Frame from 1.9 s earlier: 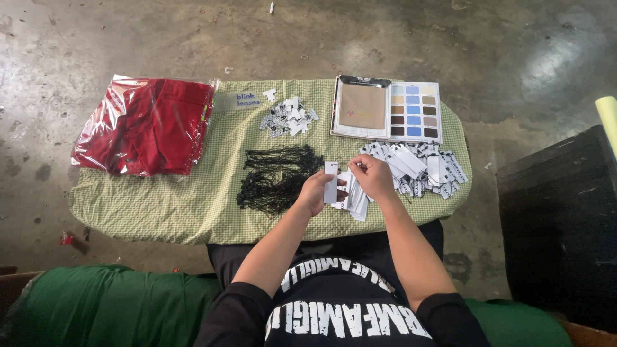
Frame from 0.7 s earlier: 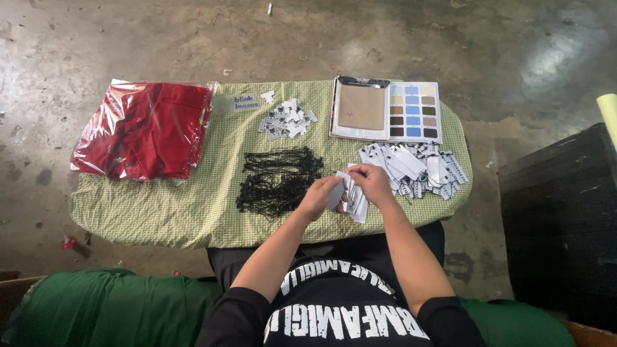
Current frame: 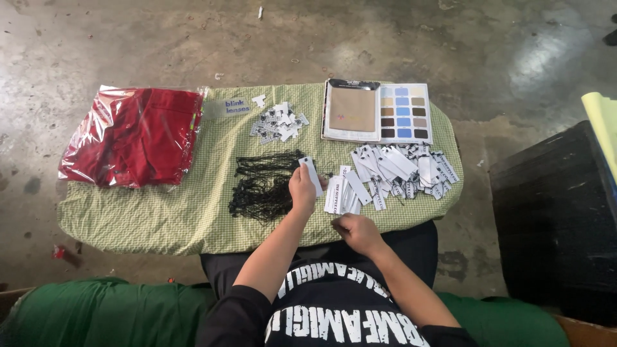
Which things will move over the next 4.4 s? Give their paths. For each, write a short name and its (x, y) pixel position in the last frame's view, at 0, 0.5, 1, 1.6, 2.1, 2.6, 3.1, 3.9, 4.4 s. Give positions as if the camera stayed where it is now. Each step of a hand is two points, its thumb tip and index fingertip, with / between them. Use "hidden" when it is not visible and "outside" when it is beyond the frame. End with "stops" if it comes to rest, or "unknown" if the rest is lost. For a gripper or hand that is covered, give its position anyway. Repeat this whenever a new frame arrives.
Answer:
white paper hang tag: (311, 177) (318, 179) (349, 194) (359, 191) (389, 183) (399, 163) stops
white paper hang tag: hidden hidden hidden hidden hidden hidden hidden (335, 192) (312, 195)
left hand: (305, 163)/(316, 175) (312, 168)/(320, 173) (343, 181)/(350, 189) (348, 184)/(351, 185) (351, 186)/(351, 185) (330, 191)/(330, 188) (335, 203)/(332, 191) (335, 191)/(348, 211) (317, 183)/(317, 181)
right hand: (336, 228)/(334, 227) (327, 218)/(336, 202) (340, 206)/(351, 188) (363, 202)/(362, 208) (397, 191)/(394, 196) (404, 168)/(402, 175) (378, 176)/(380, 174) (347, 183)/(350, 178) (341, 179)/(338, 176)

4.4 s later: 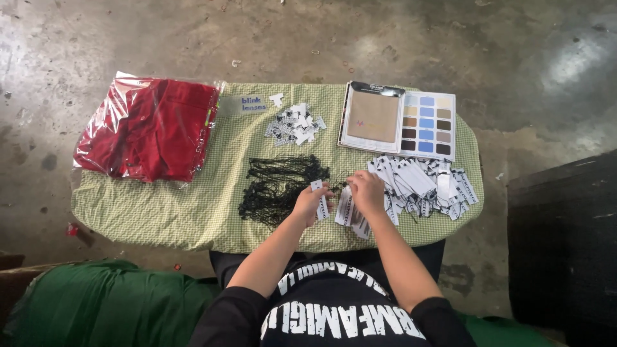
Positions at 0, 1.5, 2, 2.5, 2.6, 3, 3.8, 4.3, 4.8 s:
white paper hang tag: (320, 200) (326, 190) (332, 190) (340, 196) (340, 197) (341, 198) (336, 200) (336, 199) (349, 205)
left hand: (325, 188)/(326, 185) (340, 186)/(340, 187) (337, 183)/(344, 178) (348, 189)/(353, 188) (348, 189)/(355, 189) (349, 190)/(354, 191) (345, 180)/(350, 190) (338, 179)/(338, 183) (311, 166)/(315, 172)
right hand: (351, 186)/(347, 182) (340, 198)/(335, 178) (356, 177)/(354, 177) (352, 174)/(352, 176) (352, 175)/(352, 176) (351, 178)/(350, 179) (350, 188)/(350, 184) (346, 203)/(347, 202) (368, 197)/(372, 201)

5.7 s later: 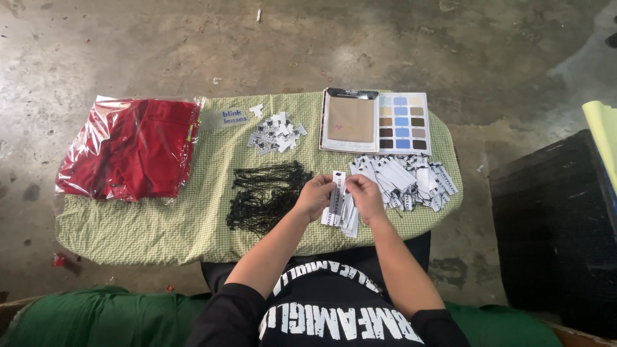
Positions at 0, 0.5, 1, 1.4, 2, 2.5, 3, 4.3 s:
white paper hang tag: (336, 193) (329, 182) (329, 179) (373, 177) (399, 174) (399, 169) hidden hidden
left hand: (333, 185)/(335, 181) (325, 174)/(330, 174) (317, 166)/(325, 161) (330, 180)/(330, 179) (319, 183)/(319, 182) (326, 195)/(325, 181) (329, 221)/(326, 197) (335, 200)/(335, 199)
right hand: (347, 181)/(344, 183) (331, 192)/(330, 188) (341, 196)/(340, 200) (379, 190)/(379, 190) (406, 190)/(404, 191) (379, 179)/(382, 174) (323, 187)/(324, 186) (376, 186)/(380, 184)

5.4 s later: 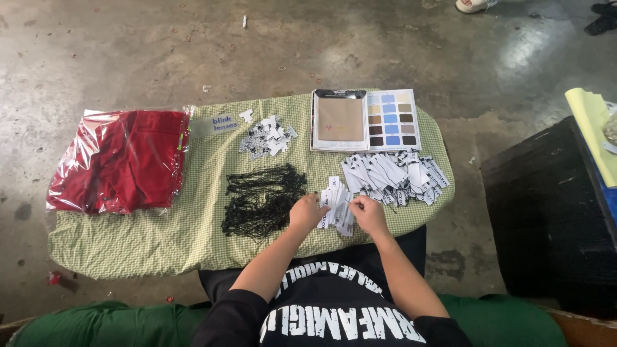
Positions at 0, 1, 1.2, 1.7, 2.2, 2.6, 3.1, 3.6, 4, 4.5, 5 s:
white paper hang tag: (330, 204) (332, 205) (329, 203) (332, 195) (336, 198) (341, 204) (333, 211) (328, 210) (322, 208) (316, 191) (318, 183)
left hand: (327, 210)/(316, 202) (324, 205)/(322, 204) (322, 204)/(319, 195) (334, 194)/(334, 186) (333, 194)/(336, 183) (339, 201)/(346, 185) (333, 199)/(336, 198) (333, 193)/(337, 198) (322, 192)/(324, 194) (300, 170)/(314, 171) (311, 167)/(312, 159)
right hand: (351, 205)/(350, 209) (348, 207)/(346, 209) (347, 207)/(345, 209) (345, 186)/(346, 188) (345, 186)/(345, 189) (347, 186)/(345, 191) (340, 195)/(339, 192) (338, 190)/(336, 192) (351, 188)/(349, 190) (333, 206)/(331, 205) (343, 202)/(339, 198)

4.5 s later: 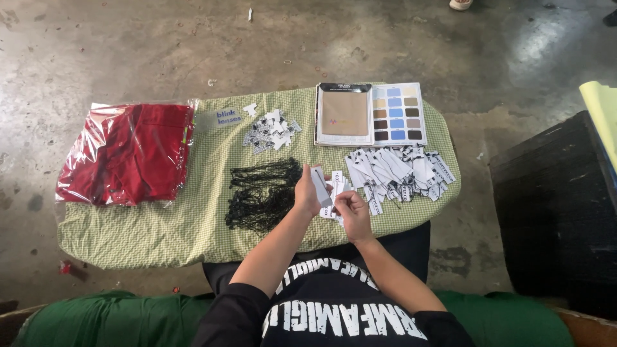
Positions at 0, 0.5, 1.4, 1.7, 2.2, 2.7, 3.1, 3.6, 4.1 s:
white paper hang tag: (320, 186) (322, 178) (338, 182) (390, 166) (394, 162) stops
left hand: (304, 165)/(319, 166) (316, 161)/(317, 154) (332, 167)/(333, 161) (327, 166)/(318, 164) (305, 170)/(302, 167) (321, 192)/(317, 187) (310, 184)/(312, 184) (303, 178)/(303, 178) (279, 155)/(285, 158)
right hand: (337, 201)/(335, 200) (347, 197)/(343, 194) (351, 197)/(348, 198) (401, 175)/(397, 177) (400, 174)/(400, 182) (348, 174)/(343, 172) (312, 185)/(312, 183) (316, 174)/(314, 178) (321, 188)/(318, 189)

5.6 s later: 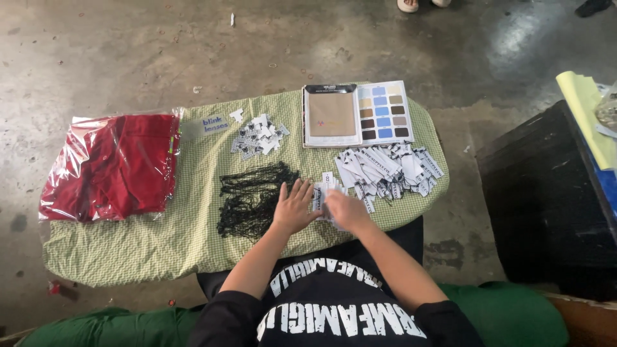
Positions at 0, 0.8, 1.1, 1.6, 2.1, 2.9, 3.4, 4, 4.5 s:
white paper hang tag: hidden (325, 209) (327, 203) (329, 201) (337, 192) (326, 202) (323, 204) (316, 201) (316, 195)
left hand: (323, 212)/(311, 187) (326, 201)/(316, 192) (326, 194)/(321, 190) (332, 189)/(331, 189) (336, 191)/(336, 187) (328, 188)/(328, 191) (333, 186)/(328, 181) (311, 181)/(316, 178) (307, 176)/(309, 172)
right hand: (328, 203)/(325, 202) (332, 214)/(334, 212) (347, 192)/(344, 186) (343, 178)/(343, 173) (344, 178)/(342, 171) (334, 189)/(334, 190) (337, 193)/(331, 191) (328, 202)/(326, 209) (324, 207)/(323, 203)

